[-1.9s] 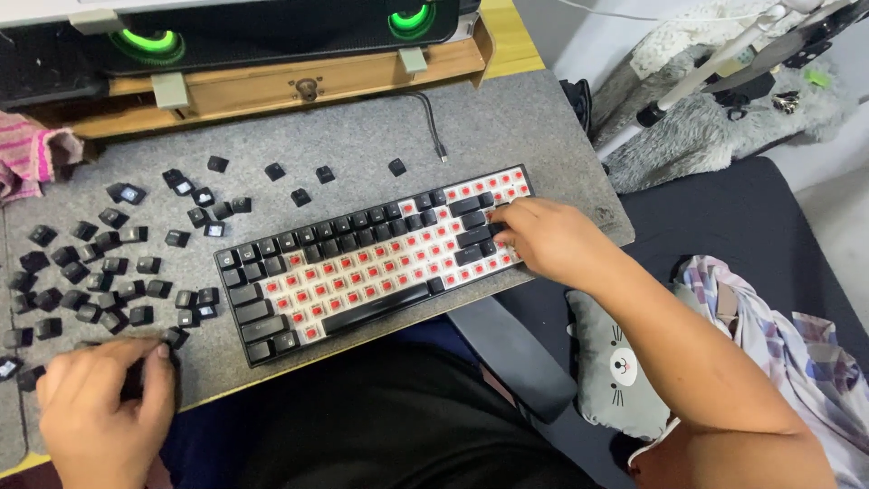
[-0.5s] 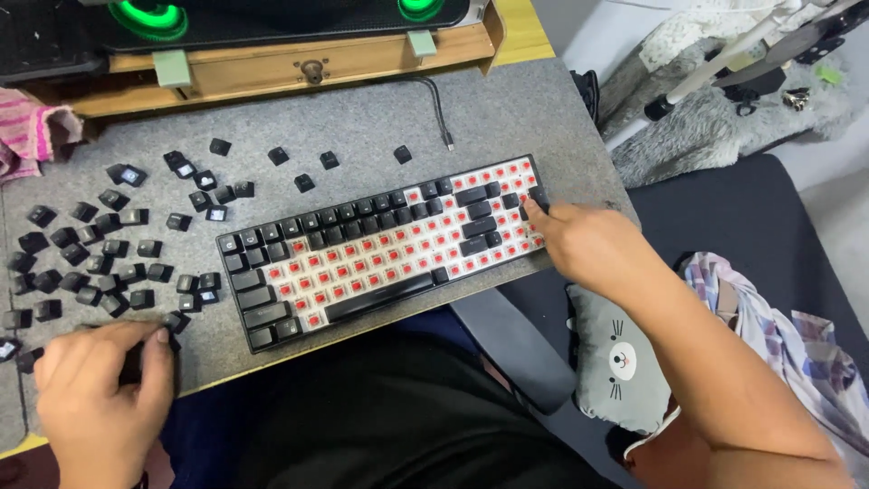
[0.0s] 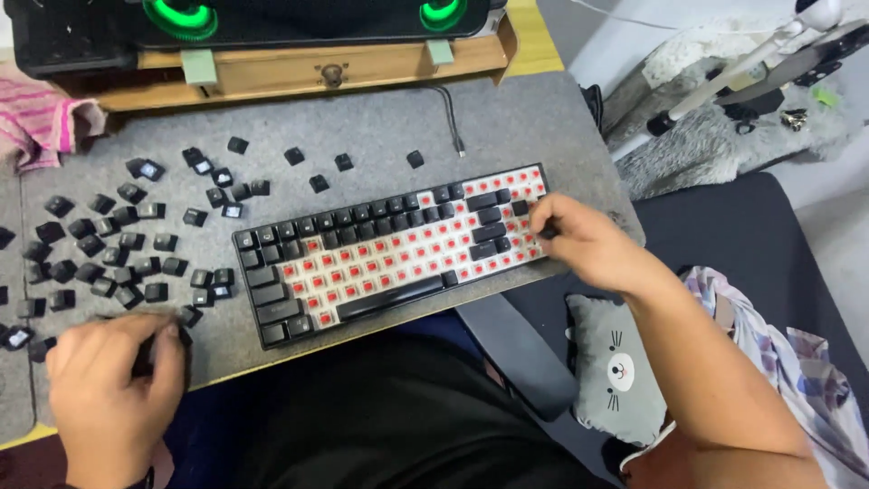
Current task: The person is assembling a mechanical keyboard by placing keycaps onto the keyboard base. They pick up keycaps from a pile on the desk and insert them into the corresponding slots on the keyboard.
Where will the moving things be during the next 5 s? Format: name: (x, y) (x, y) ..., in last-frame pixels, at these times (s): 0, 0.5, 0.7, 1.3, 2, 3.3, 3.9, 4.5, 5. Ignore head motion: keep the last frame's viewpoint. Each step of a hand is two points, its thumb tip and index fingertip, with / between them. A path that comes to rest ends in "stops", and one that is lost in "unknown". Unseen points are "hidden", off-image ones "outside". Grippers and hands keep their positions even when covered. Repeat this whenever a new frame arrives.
long black keycap: (549, 228) (550, 241) hidden hidden hidden hidden (453, 223) hidden hidden
left hand: (164, 327)/(170, 321) (156, 333)/(164, 327) (155, 334)/(167, 326) (161, 334)/(174, 322) (158, 335)/(164, 329) (215, 302)/(197, 285) (219, 294)/(196, 310) (121, 287)/(127, 293) (143, 290)/(141, 289)
right hand: (546, 244)/(541, 236) (518, 245)/(520, 237) (524, 247)/(518, 239) (518, 234)/(518, 229) (521, 232)/(516, 238) (539, 244)/(511, 228) (301, 209)/(289, 217) (259, 246)/(250, 223) (216, 201)/(221, 195)

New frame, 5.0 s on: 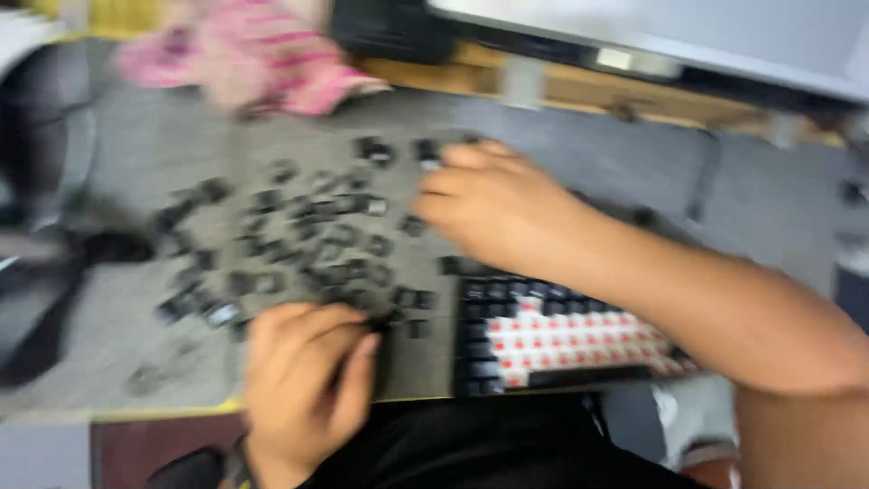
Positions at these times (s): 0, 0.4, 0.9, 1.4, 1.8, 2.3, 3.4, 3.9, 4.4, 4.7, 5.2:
left hand: (371, 341)/(367, 339) (343, 331)/(333, 337) (408, 304)/(392, 308) (453, 284)/(443, 290) (328, 214)/(335, 197) (356, 161)/(359, 173) (392, 175)/(391, 181) (368, 160)/(371, 159) (372, 158)/(387, 154) (359, 170)/(380, 155) (170, 275)/(226, 237)
right hand: (433, 225)/(442, 221) (701, 262)/(688, 251) (684, 300)/(677, 293) (684, 312)/(668, 304) (695, 311)/(672, 303) (572, 255)/(554, 246) (468, 169)/(448, 150) (459, 173)/(429, 156) (465, 171)/(449, 154) (465, 177)/(440, 140) (423, 192)/(422, 167)

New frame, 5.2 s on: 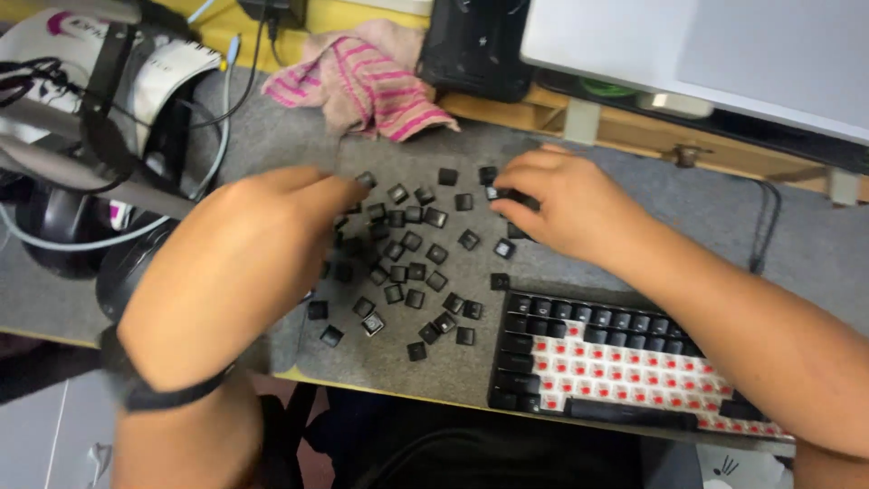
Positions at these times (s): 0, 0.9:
small black keycap with pale underside: (494, 194) (511, 209)
left hand: (292, 240)/(338, 216) (290, 309)/(293, 292)
right hand: (494, 207)/(495, 185) (508, 214)/(500, 203)

